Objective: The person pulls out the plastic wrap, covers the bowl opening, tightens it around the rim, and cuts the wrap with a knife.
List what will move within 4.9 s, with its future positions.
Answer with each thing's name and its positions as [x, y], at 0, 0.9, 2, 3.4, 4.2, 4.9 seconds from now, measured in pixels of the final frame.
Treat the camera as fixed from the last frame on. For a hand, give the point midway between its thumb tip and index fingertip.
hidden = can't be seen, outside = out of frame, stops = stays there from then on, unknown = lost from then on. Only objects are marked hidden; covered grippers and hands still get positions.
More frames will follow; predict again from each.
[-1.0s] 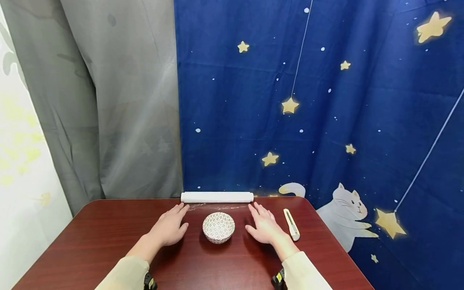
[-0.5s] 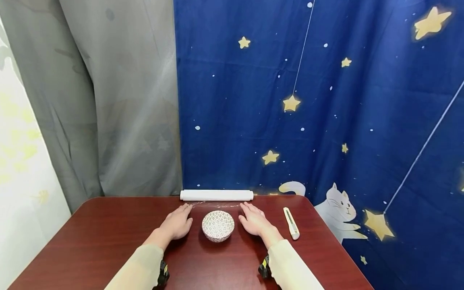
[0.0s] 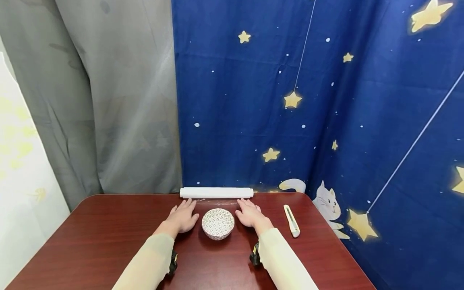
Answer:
white roll of plastic wrap: [217, 193] [216, 193] [217, 197] [217, 203] [217, 201] [216, 197]
left hand: [191, 209] [189, 211] [188, 213] [183, 214] [185, 211] [184, 202]

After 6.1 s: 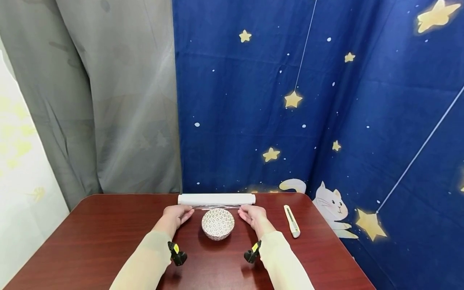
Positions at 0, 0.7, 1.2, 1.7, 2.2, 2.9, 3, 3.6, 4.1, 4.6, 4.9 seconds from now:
left hand: [188, 208] [186, 202] [186, 197] [187, 193] [187, 188] [187, 184] [187, 183] [188, 182] [188, 181] [185, 184] [183, 191]
right hand: [237, 207] [239, 202] [241, 197] [242, 193] [243, 189] [244, 184] [244, 183] [246, 180] [248, 177] [249, 182] [250, 192]

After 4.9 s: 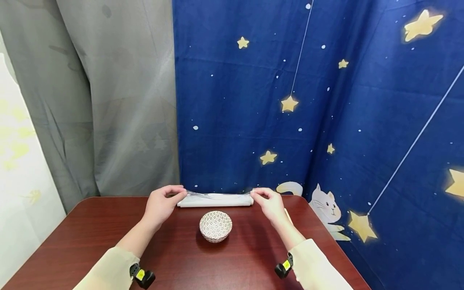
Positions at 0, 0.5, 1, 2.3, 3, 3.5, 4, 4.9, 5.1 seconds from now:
left hand: [182, 193] [179, 199] [179, 201] [176, 217] [175, 235] [174, 244] [175, 248] [175, 254] [175, 255]
right hand: [247, 194] [247, 200] [250, 202] [252, 219] [251, 236] [250, 244] [248, 249] [245, 253] [244, 254]

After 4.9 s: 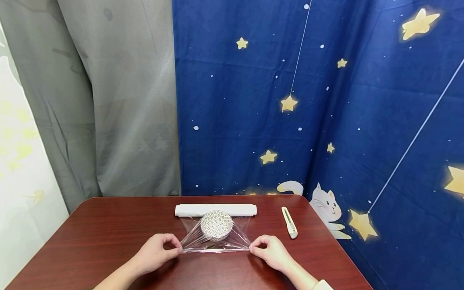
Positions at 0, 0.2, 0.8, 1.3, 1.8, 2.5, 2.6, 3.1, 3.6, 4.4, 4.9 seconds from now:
left hand: [176, 253] [176, 253] [178, 254] [180, 252] [183, 249] [182, 243] [183, 242] [184, 240] [188, 233] [193, 220] [192, 223]
right hand: [245, 251] [244, 252] [244, 250] [241, 246] [239, 248] [238, 242] [238, 240] [237, 238] [233, 230] [230, 218] [229, 220]

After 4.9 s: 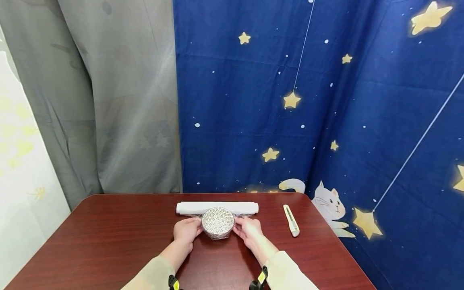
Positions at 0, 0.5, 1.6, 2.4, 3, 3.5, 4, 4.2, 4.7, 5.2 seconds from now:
left hand: [194, 221] [198, 225] [202, 230] [199, 224] [199, 227] [201, 231] [213, 233] stops
right hand: [231, 218] [227, 224] [227, 230] [231, 227] [231, 226] [231, 227] [231, 228] [231, 228] [231, 226] [229, 202]

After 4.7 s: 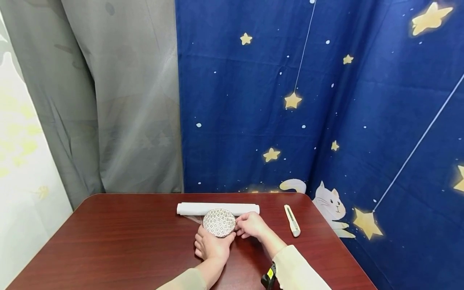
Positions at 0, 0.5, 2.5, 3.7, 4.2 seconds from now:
white roll of plastic wrap: [218, 206] [217, 206] [244, 218] [242, 228] [243, 228]
left hand: [214, 231] [214, 231] [216, 226] [213, 222] [207, 223]
right hand: [232, 225] [230, 202] [246, 226] [238, 225] [238, 225]

